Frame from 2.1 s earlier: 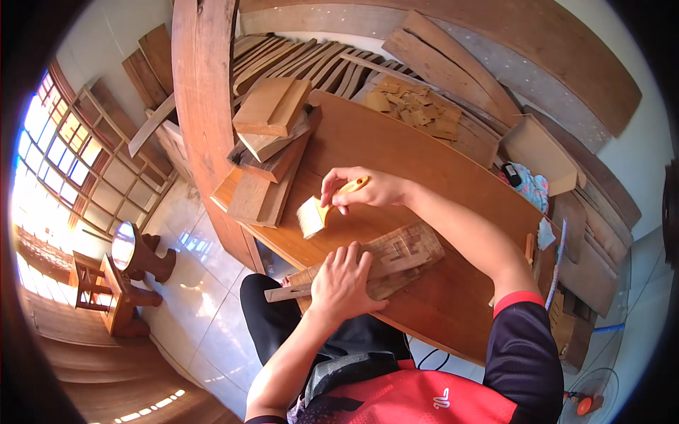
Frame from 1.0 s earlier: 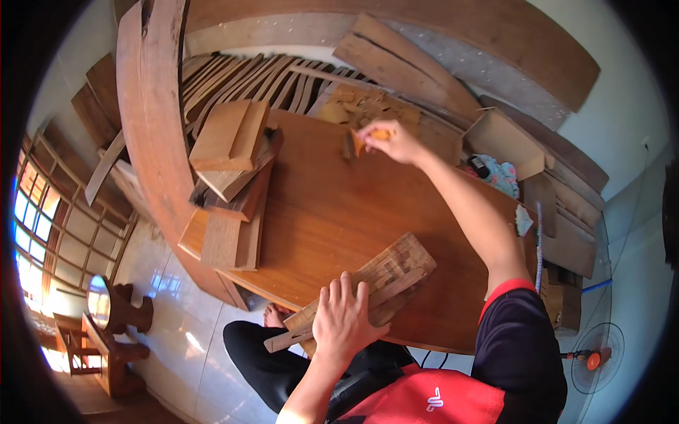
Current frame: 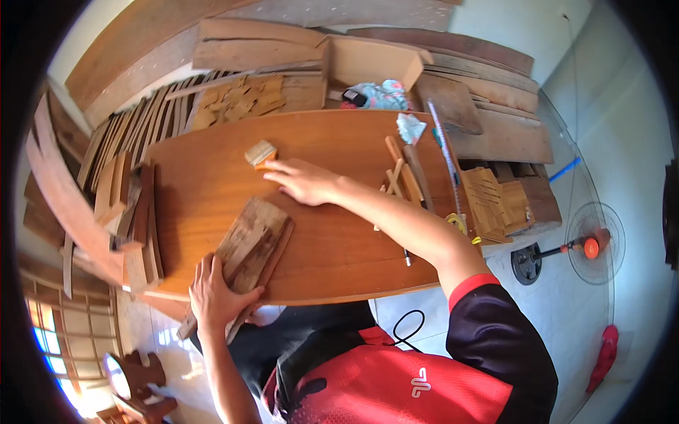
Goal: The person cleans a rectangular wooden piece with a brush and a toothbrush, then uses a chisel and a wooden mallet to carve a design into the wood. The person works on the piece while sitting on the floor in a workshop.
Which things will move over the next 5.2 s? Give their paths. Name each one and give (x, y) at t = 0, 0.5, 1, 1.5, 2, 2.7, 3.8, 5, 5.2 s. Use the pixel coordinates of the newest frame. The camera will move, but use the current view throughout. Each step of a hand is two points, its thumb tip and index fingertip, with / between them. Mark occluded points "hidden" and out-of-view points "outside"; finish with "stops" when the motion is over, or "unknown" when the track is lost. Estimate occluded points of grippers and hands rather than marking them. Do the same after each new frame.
carved rectangular wooden board: (246, 257) (258, 246) (259, 256) stops
long wooden mallet stick: (231, 271) (243, 261) (239, 270) (233, 217) (334, 118) (334, 131) (334, 146) stops
left hand: (260, 288)/(223, 258) (272, 278)/(236, 244) (274, 275)/(237, 247) (213, 267)/(187, 251) (256, 323)/(235, 287) (238, 236)/(238, 229) (226, 256)/(220, 237) (219, 263)/(218, 261) (228, 275)/(222, 257)
right hand: (283, 190)/(270, 175) (286, 185)/(272, 174) (283, 185)/(271, 175) (294, 198)/(285, 184) (372, 136)/(379, 132) (357, 153)/(364, 148) (309, 168)/(311, 152) (411, 162)/(419, 153) (466, 177)/(470, 172)

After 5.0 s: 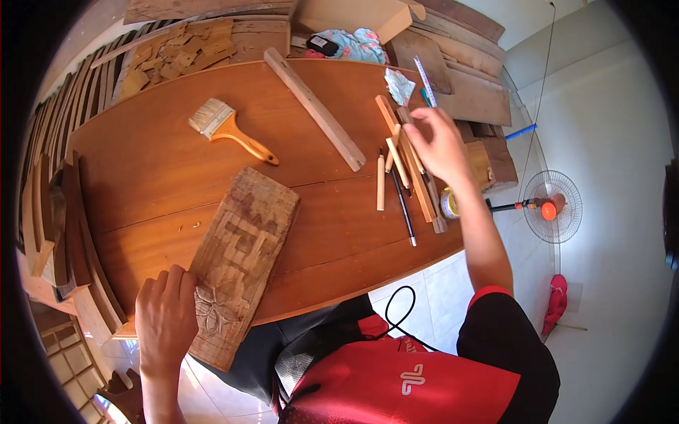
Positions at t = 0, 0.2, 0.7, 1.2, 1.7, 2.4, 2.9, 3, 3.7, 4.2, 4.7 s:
carved rectangular wooden board: (240, 263) (240, 263) (240, 263) (240, 263) (238, 253) (233, 273) (229, 271) (227, 266) (224, 266) (233, 265) (233, 262)
teal and white toothbrush: (426, 99) (426, 99) (426, 99) (426, 109) (451, 95) (229, 269) (237, 222) (232, 258) (194, 272) (227, 312) (228, 339)
left hand: (188, 290)/(185, 289) (205, 304)/(190, 284) (256, 345)/(224, 296) (250, 342)/(229, 298) (238, 325)/(201, 294) (248, 339)/(180, 311) (235, 341)/(176, 313) (229, 338)/(170, 307) (227, 336)/(172, 304) (245, 339)/(187, 312) (247, 335)/(192, 306)
right hand: (407, 127)/(414, 116) (460, 145)/(462, 139) (457, 130)/(455, 125) (427, 121)/(431, 120) (455, 106)/(457, 106) (283, 259)/(267, 245) (288, 212)/(276, 197) (287, 220)/(276, 206) (267, 235)/(248, 222) (318, 274)/(292, 262) (311, 278)/(291, 267)

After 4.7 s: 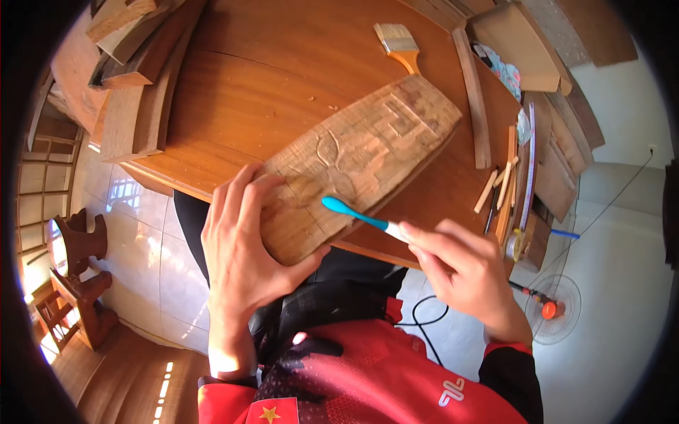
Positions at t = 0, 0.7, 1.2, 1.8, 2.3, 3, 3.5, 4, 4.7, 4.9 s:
teal and white toothbrush: (390, 228) (391, 183) (388, 177) (445, 128) (400, 134) (368, 233) (393, 168) (390, 182) (447, 114) (442, 123)
left hand: (306, 245)/(277, 178) (301, 222)/(281, 156) (296, 223)/(282, 162) (311, 190)/(288, 142) (237, 143)/(234, 115) (236, 146)/(230, 124) (315, 252)/(274, 148) (296, 208)/(271, 150) (342, 143)/(340, 139) (345, 144)/(346, 138)
right hand: (430, 225)/(424, 203) (432, 177)/(422, 160) (424, 187)/(413, 169) (455, 157)/(452, 134) (415, 169)/(406, 146) (411, 224)/(395, 210) (418, 179)/(413, 158) (422, 185)/(415, 163) (455, 136)/(454, 119) (450, 146)/(448, 128)

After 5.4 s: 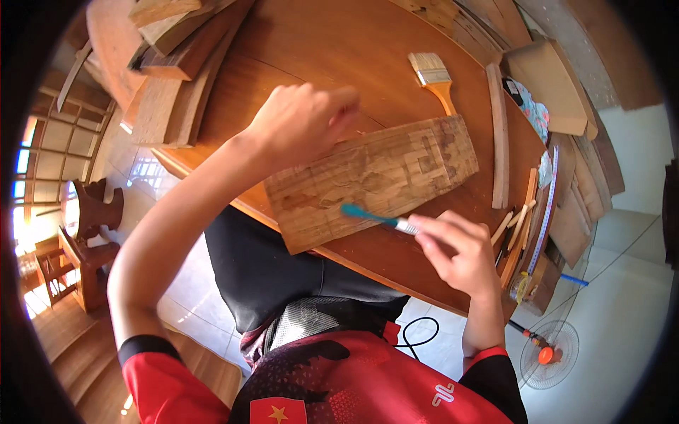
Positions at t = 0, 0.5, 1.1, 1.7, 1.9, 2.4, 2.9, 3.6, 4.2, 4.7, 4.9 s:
teal and white toothbrush: (401, 225) (398, 189) (413, 168) (432, 206) (448, 192) (403, 221) (400, 225) (418, 188) (393, 237) (414, 194) (410, 207)
left hand: (349, 122)/(342, 112) (302, 154)/(308, 142) (275, 117)/(281, 83) (310, 246)/(308, 173) (305, 244)/(305, 172) stops
right hand: (429, 230)/(423, 213) (430, 191)/(426, 172) (426, 195)/(422, 176) (445, 222)/(451, 200) (446, 232)/(445, 210) (434, 220)/(431, 199) (431, 225)/(426, 205) (431, 216)/(420, 200) (427, 230)/(419, 210) (437, 213)/(428, 194) (436, 212)/(425, 194)

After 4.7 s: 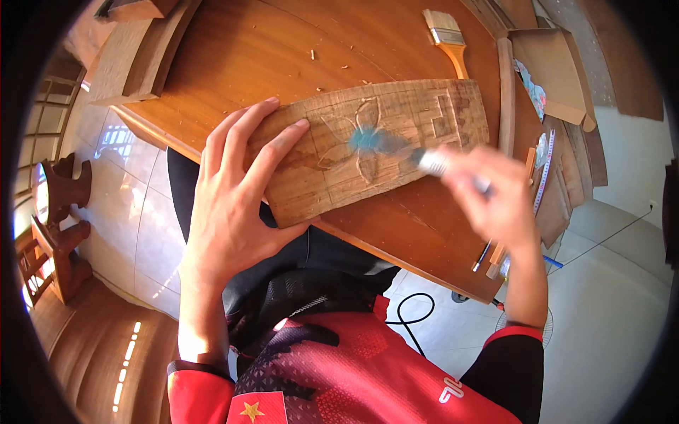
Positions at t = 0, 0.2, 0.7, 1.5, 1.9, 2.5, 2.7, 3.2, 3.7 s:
carved rectangular wooden board: (371, 143) (374, 143) (373, 140) (374, 140) (385, 137) stops
teal and white toothbrush: (425, 159) (421, 173) (451, 127) (437, 113) (517, 117) (472, 105) stops
left hand: (292, 216)/(306, 126) (292, 214)/(305, 124) (293, 214)/(305, 126) (312, 191)/(296, 119) (332, 112)/(365, 98) (344, 97)/(349, 90) (331, 108)/(346, 92) (307, 128)/(323, 106) (291, 131)/(306, 111)
right hand: (449, 182)/(441, 160) (448, 181)/(438, 160) (454, 168)/(448, 147) (454, 147)/(453, 128) (524, 133)/(525, 132) (522, 149)/(518, 146) (512, 205)/(509, 201) (524, 191)/(520, 206) (515, 193)/(513, 200)

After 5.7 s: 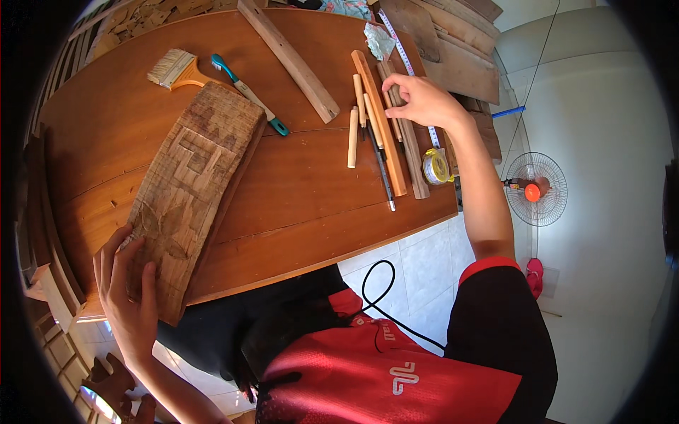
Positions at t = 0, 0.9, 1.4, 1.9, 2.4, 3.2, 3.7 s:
long wooden mallet stick: (290, 58) (290, 58) (290, 58) (290, 58) (291, 43) (170, 99) (157, 115)
small chisel with pale wooden handle: (394, 117) (269, 125) (139, 212) (125, 218) (126, 207) (135, 196) (137, 193)
right hand: (389, 114)/(391, 92) (263, 144)/(264, 148) (154, 233)/(162, 200) (329, 68)/(340, 60) (302, 44)/(315, 50) (192, 71)/(197, 70) (171, 86)/(180, 83)

